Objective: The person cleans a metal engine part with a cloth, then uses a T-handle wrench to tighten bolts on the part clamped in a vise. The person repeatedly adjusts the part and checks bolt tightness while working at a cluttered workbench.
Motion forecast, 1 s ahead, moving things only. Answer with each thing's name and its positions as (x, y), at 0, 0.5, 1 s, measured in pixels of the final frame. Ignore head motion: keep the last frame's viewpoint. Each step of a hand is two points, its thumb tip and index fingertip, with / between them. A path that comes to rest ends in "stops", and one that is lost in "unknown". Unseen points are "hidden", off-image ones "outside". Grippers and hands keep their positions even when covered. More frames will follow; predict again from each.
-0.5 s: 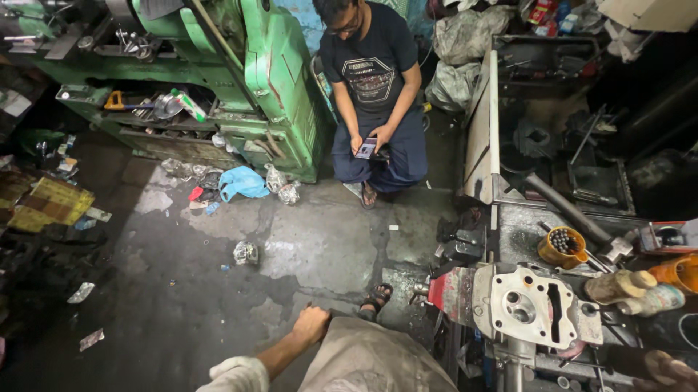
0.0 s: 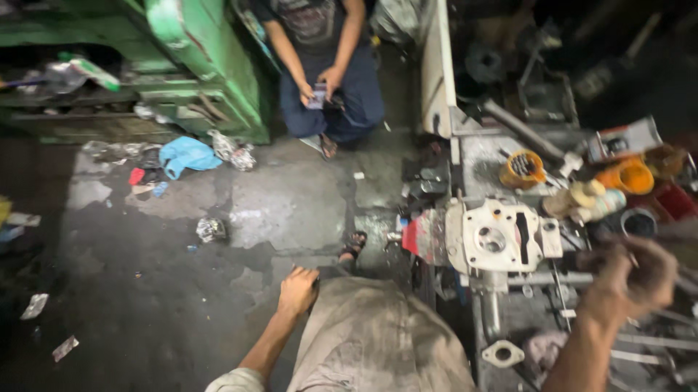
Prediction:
black smartphone: (316, 283) (303, 297) (306, 261)
left hand: (322, 278)/(322, 269) (297, 302)/(295, 289) (266, 255)/(263, 245)
right hand: (618, 253)/(622, 251) (621, 234)/(626, 235) (522, 282)/(518, 270)

